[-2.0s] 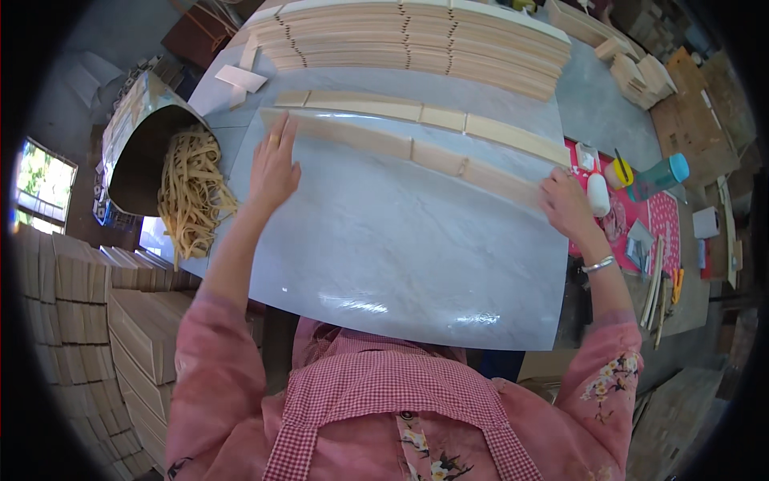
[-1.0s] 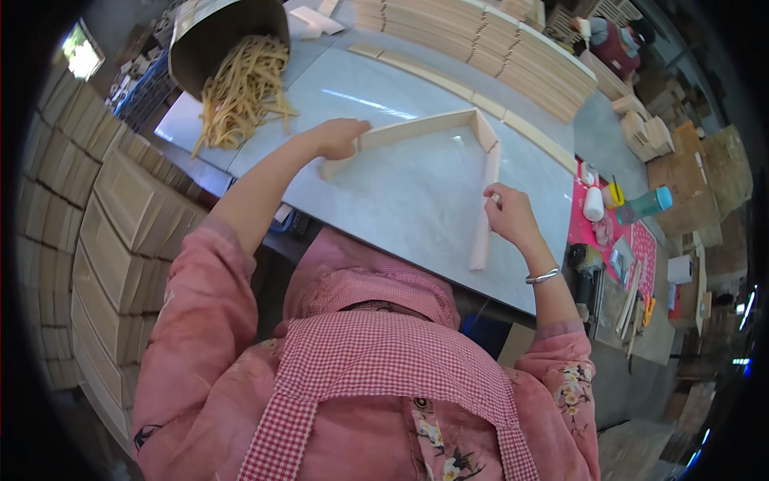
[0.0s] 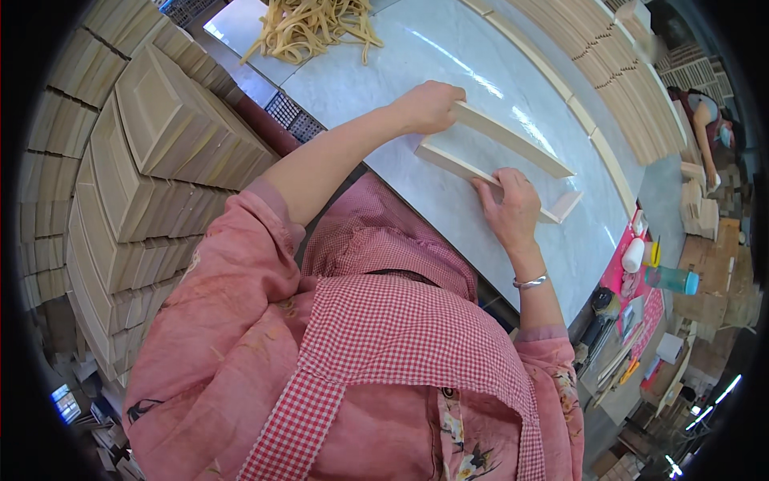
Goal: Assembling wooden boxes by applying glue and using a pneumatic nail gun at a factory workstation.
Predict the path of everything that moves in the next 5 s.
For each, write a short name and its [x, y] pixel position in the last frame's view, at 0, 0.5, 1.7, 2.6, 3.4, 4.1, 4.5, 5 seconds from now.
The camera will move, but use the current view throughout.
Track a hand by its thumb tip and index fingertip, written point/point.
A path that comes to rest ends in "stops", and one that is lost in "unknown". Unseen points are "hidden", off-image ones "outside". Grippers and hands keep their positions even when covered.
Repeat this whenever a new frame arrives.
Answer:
grooved wooden strip (box frame): [497, 162] [494, 161] [491, 163] [506, 184] [543, 178] [543, 178] [529, 175] [521, 179]
tan rubber band: hidden hidden hidden hidden [526, 209] [527, 165] [497, 187] hidden
left hand: [445, 113]/[456, 104] [400, 169]/[431, 104] [399, 161]/[432, 96] [378, 77]/[374, 56] [510, 208]/[509, 201] [413, 152]/[437, 104] [416, 163]/[422, 137] [419, 144]/[437, 134]
right hand: [479, 183]/[494, 178] [538, 227]/[580, 198] [535, 226]/[565, 176] [548, 250]/[581, 206] [498, 230]/[514, 213] [556, 252]/[584, 240] [540, 254]/[563, 251] [554, 246]/[557, 236]

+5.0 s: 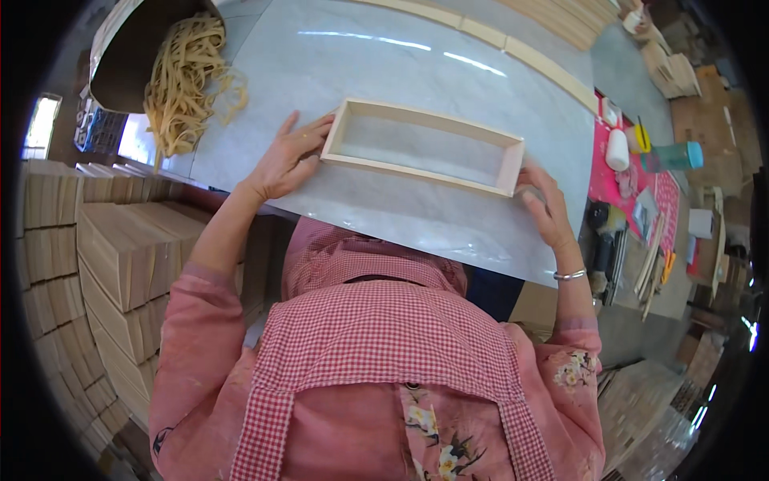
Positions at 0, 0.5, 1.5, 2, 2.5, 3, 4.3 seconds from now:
grooved wooden strip (box frame): [424, 148] [432, 148] [422, 151] [421, 151] [425, 147] [420, 135] [410, 130]
white glue bottle with red nozzle: [618, 148] [618, 148] [618, 148] [618, 148] [618, 148] [618, 148] [459, 149]
left hand: [326, 157]/[341, 137] [324, 135]/[336, 125] [340, 175]/[339, 99] [334, 179]/[337, 109] [331, 179]/[337, 108] [318, 162]/[328, 93] [423, 210]/[425, 170]
right hand: [519, 188]/[518, 176] [533, 162]/[529, 143] [509, 212]/[520, 138] [507, 205]/[515, 134] [507, 199]/[512, 131] [496, 193]/[507, 130] [476, 159]/[503, 132]

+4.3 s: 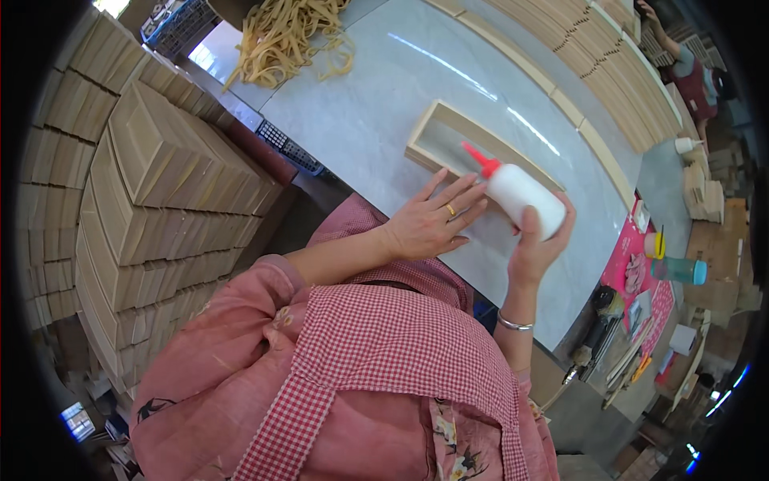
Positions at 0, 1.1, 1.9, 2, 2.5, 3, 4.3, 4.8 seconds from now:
white glue bottle with red nozzle: [521, 196] [487, 142] [542, 190] [549, 198] [581, 232] [586, 261] [502, 233] [550, 284]
left hand: [465, 237]/[483, 203] [465, 240]/[478, 208] [459, 236]/[471, 207] stops
right hand: [532, 209]/[559, 196] [478, 160]/[515, 133] [530, 200]/[568, 186] unknown

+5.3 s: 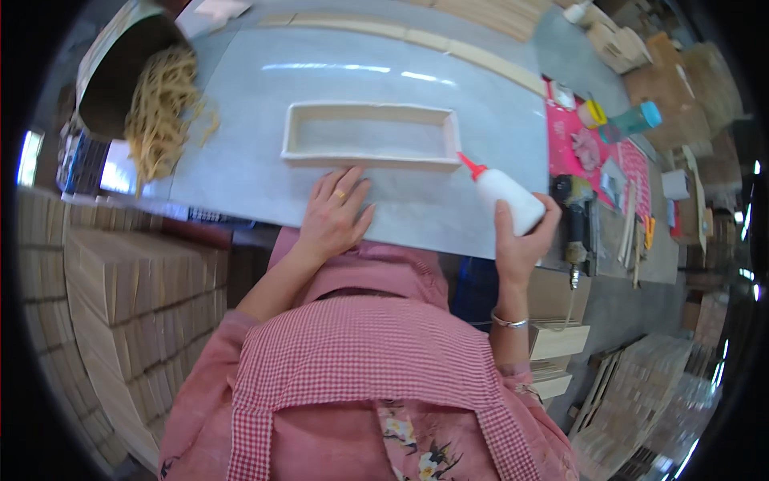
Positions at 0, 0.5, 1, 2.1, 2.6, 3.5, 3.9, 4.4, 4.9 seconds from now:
white glue bottle with red nozzle: [507, 198] [581, 125] [570, 129] stops
thin rectangular wooden panel: hidden hidden hidden [645, 296] [349, 127] [351, 132] [368, 133] [375, 133] [376, 134]
left hand: [369, 206]/[365, 183] [354, 216]/[357, 192] [340, 206]/[345, 184] [352, 208]/[351, 191] [289, 176]/[280, 157] [288, 166]/[283, 158] [285, 165]/[280, 160] stops
right hand: [504, 205]/[539, 196] [570, 129]/[584, 137] [601, 189]/[610, 191] [617, 294]/[630, 302] [438, 158]/[404, 96] [423, 157]/[400, 110] [448, 139]/[443, 106] [467, 173]/[466, 170] [463, 172]/[464, 174]

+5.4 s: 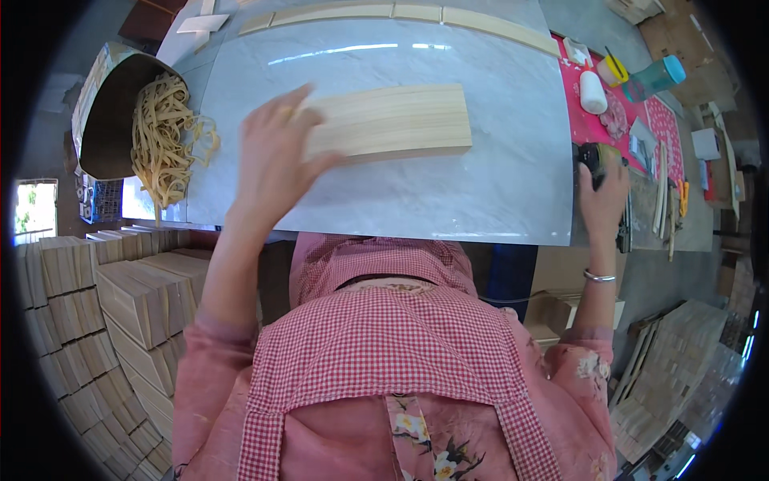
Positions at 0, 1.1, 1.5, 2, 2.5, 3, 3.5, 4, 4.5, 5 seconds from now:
grooved wooden strip (box frame): [384, 155] [368, 155] [362, 157] [394, 151] [417, 150] [418, 149] [390, 150] [387, 148] [319, 126] [350, 130]
thin rectangular wooden panel: [379, 120] [375, 121] [377, 121] [379, 122] [400, 119] [399, 118] [386, 118] [383, 117] [323, 117] [363, 102]
yellow and black pneumatic nail gun: [604, 174] [535, 154] [532, 154] [524, 163] [494, 141] [490, 142] [388, 165] [378, 164] [425, 164] [457, 199]
left hand: [337, 154]/[318, 128] [444, 143]/[429, 117] [447, 146]/[435, 116] [316, 157]/[307, 128] [358, 160]/[348, 128] [355, 160]/[344, 129] [348, 170]/[330, 138] [352, 170]/[332, 139] [356, 220]/[323, 176] [285, 78]/[266, 69]
right hand: [583, 170]/[601, 151] [534, 174]/[553, 154] [529, 181]/[546, 164] [523, 181]/[539, 161] [500, 166]/[518, 149] [496, 172]/[516, 162] [411, 191]/[434, 172] [396, 192]/[422, 174] [445, 196]/[467, 172] [465, 225]/[480, 205]

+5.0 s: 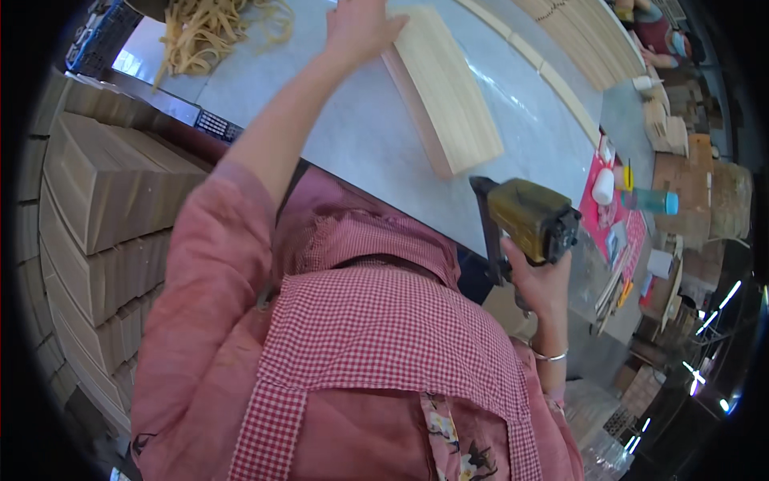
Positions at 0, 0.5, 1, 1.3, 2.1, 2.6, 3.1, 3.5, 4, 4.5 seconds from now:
grooved wooden strip (box frame): [416, 106] [417, 110] [419, 111] [424, 116] [427, 125] [433, 133] [446, 132] [449, 132] [447, 133] [455, 152]
thin rectangular wooden panel: [448, 91] [448, 90] [449, 91] [455, 97] [456, 102] [462, 109] [451, 116] [452, 116] [451, 117] [463, 121]
yellow and black pneumatic nail gun: [524, 225] [509, 228] [507, 231] [517, 230] [548, 189] [564, 220] [586, 213] [580, 191] [579, 189] [555, 185]
left hand: [399, 23]/[383, 2] [399, 29]/[379, 21] [402, 26]/[383, 17] [405, 29]/[386, 20] [413, 55]/[394, 35] [415, 86]/[440, 46] [486, 147]/[490, 98] [489, 147]/[489, 97] [490, 149]/[490, 97] [403, 145]/[415, 78]
right hand: [508, 245]/[520, 234] [488, 248]/[502, 234] [479, 248]/[499, 234] [495, 245]/[512, 234] [538, 220]/[552, 208] [547, 238]/[561, 226] [572, 225]/[577, 228] [569, 198]/[574, 205] [569, 198]/[574, 204] [544, 199]/[553, 196]

